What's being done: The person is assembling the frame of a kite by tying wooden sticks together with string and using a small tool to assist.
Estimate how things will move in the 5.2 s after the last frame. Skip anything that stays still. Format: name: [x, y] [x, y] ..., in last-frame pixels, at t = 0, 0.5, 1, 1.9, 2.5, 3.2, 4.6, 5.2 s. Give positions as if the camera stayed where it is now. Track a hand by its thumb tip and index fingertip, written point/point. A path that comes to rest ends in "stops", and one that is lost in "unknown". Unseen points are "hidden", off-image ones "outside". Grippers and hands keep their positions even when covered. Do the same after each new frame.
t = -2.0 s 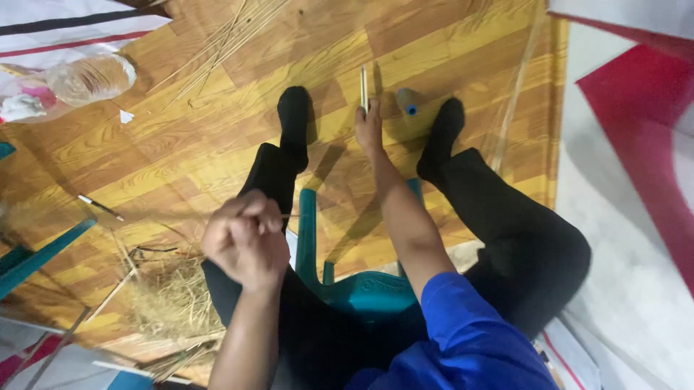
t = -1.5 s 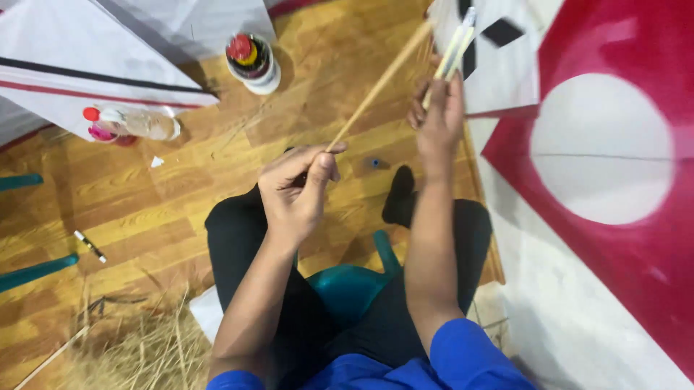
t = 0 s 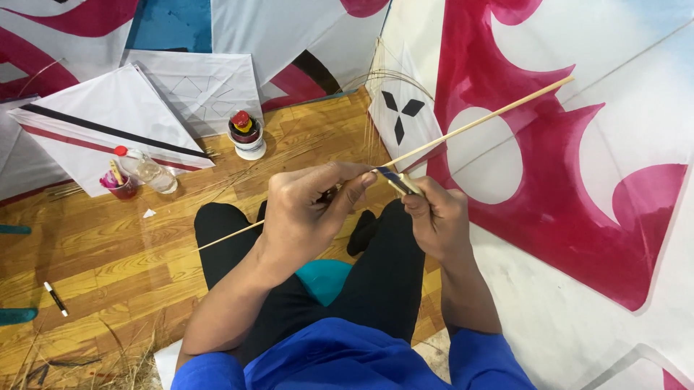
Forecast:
thin bamboo stick: [385, 166] [375, 163] [373, 159] [358, 159] [351, 160] [356, 158] [370, 168] [369, 166]
cream utility knife: [403, 186] [398, 185] [398, 181] [403, 169] [399, 167] [387, 177] [397, 187] [389, 191]
left hand: [367, 178]/[375, 177] [362, 173]/[369, 170] [362, 171]/[367, 164] [354, 166]/[361, 162] [352, 164]/[360, 163] [355, 165]/[362, 164] [361, 176]/[364, 172] [352, 176]/[360, 174]
right hand: [404, 191]/[400, 205] [397, 193]/[397, 205] [395, 187]/[395, 201] [403, 177]/[401, 194] [402, 172]/[399, 194] [385, 183]/[387, 200] [387, 193]/[394, 177] [387, 194]/[378, 200]

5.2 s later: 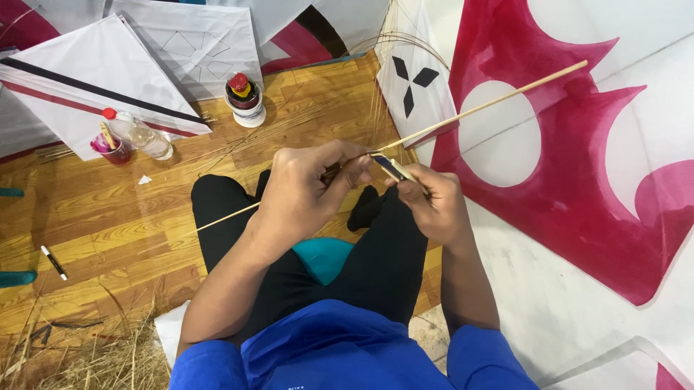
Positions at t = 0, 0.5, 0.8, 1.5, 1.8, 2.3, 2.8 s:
cream utility knife: [400, 175] [413, 167] [402, 178] [408, 177] stops
right hand: [399, 180]/[388, 184] [409, 172]/[399, 173] [393, 182]/[390, 185] [407, 186]/[396, 180] [403, 184]/[391, 183] [392, 184]/[395, 177] [402, 188]/[392, 187]

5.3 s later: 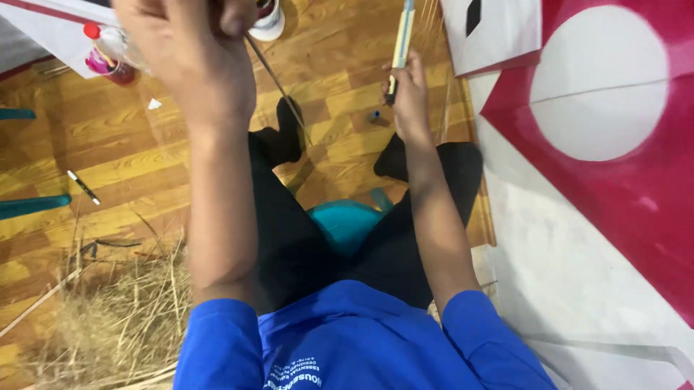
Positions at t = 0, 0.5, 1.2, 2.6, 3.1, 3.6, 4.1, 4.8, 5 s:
thin bamboo stick: hidden [288, 56] [300, 35] [342, 77] [387, 76] [361, 62] [391, 35] [465, 80] [498, 126]
cream utility knife: [402, 46] [352, 116] [343, 112] [351, 53] [391, 14] [414, 41] [423, 48] [535, 226] [561, 294]
right hand: [393, 69]/[397, 51] [350, 123]/[349, 119] [339, 117]/[344, 116] [330, 73]/[339, 64] [374, 38]/[381, 41] [413, 63]/[411, 55] [385, 67]/[399, 52] [433, 243]/[450, 194] [443, 318]/[460, 255]

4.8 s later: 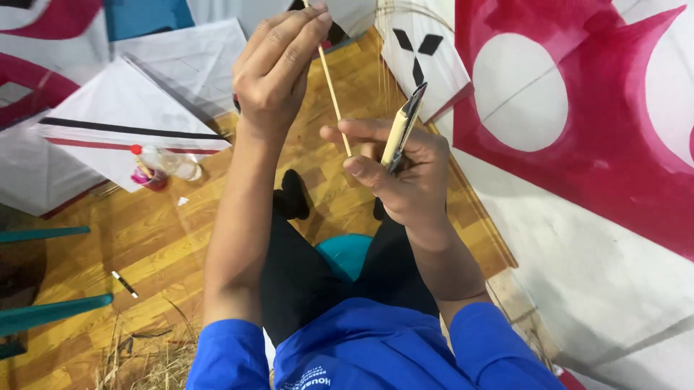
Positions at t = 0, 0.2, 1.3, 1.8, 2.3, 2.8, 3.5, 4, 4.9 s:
thin bamboo stick: [323, 60] [314, 56] [326, 80] [365, 182] [286, 203] [293, 216] [290, 218] [290, 219] [254, 207]
cream utility knife: [400, 132] [404, 149] [397, 185] [422, 173] [428, 228] [424, 251] [430, 254] stops
left hand: [314, 32]/[326, 17] [306, 29]/[323, 13] [328, 38]/[340, 25] [360, 172]/[389, 157] [353, 239]/[385, 223] [362, 259]/[391, 254] [371, 261]/[389, 256] [370, 260]/[388, 255] [367, 268]/[381, 255]
right hand: [342, 161]/[342, 126] [341, 185]/[338, 142] [333, 222]/[330, 180] [418, 200]/[385, 170] [429, 242]/[414, 228] [414, 262]/[412, 253] [420, 260]/[428, 265] [420, 254]/[428, 266] [414, 258]/[429, 262]

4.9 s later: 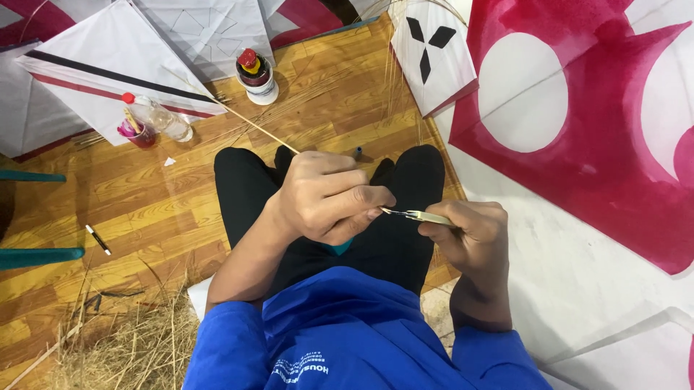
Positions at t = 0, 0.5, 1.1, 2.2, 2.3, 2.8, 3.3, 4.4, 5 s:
right hand: [415, 218]/[426, 226] [410, 220]/[422, 214] [414, 226]/[421, 215] [415, 221]/[418, 217] [414, 221]/[418, 215] [409, 216]/[412, 216] [419, 208]/[427, 199] [414, 221]/[417, 207] [410, 218]/[411, 212]

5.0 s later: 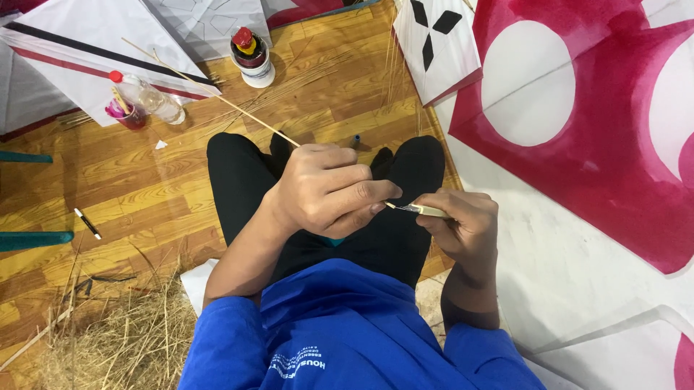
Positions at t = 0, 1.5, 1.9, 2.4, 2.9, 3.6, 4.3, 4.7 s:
thin bamboo stick: [261, 122] [317, 104] [297, 81] [301, 95] [307, 104] [301, 98] [321, 71] [309, 81]
cream utility knife: [430, 211] [376, 79] [344, 133] [333, 147] [323, 131] stops
left hand: [379, 200]/[396, 194] [357, 141]/[366, 148] [340, 111]/[350, 128] [342, 110]/[347, 122] [355, 133]/[356, 142] [371, 175]/[357, 178] [310, 36]/[298, 22] [298, 36]/[307, 37]
right hand: [414, 213]/[414, 206] [375, 82]/[372, 84] [343, 133]/[344, 135] [332, 149]/[337, 150] [288, 80]/[278, 112] [294, 94]/[291, 102] [326, 85]/[321, 85] [323, 109]/[315, 110]

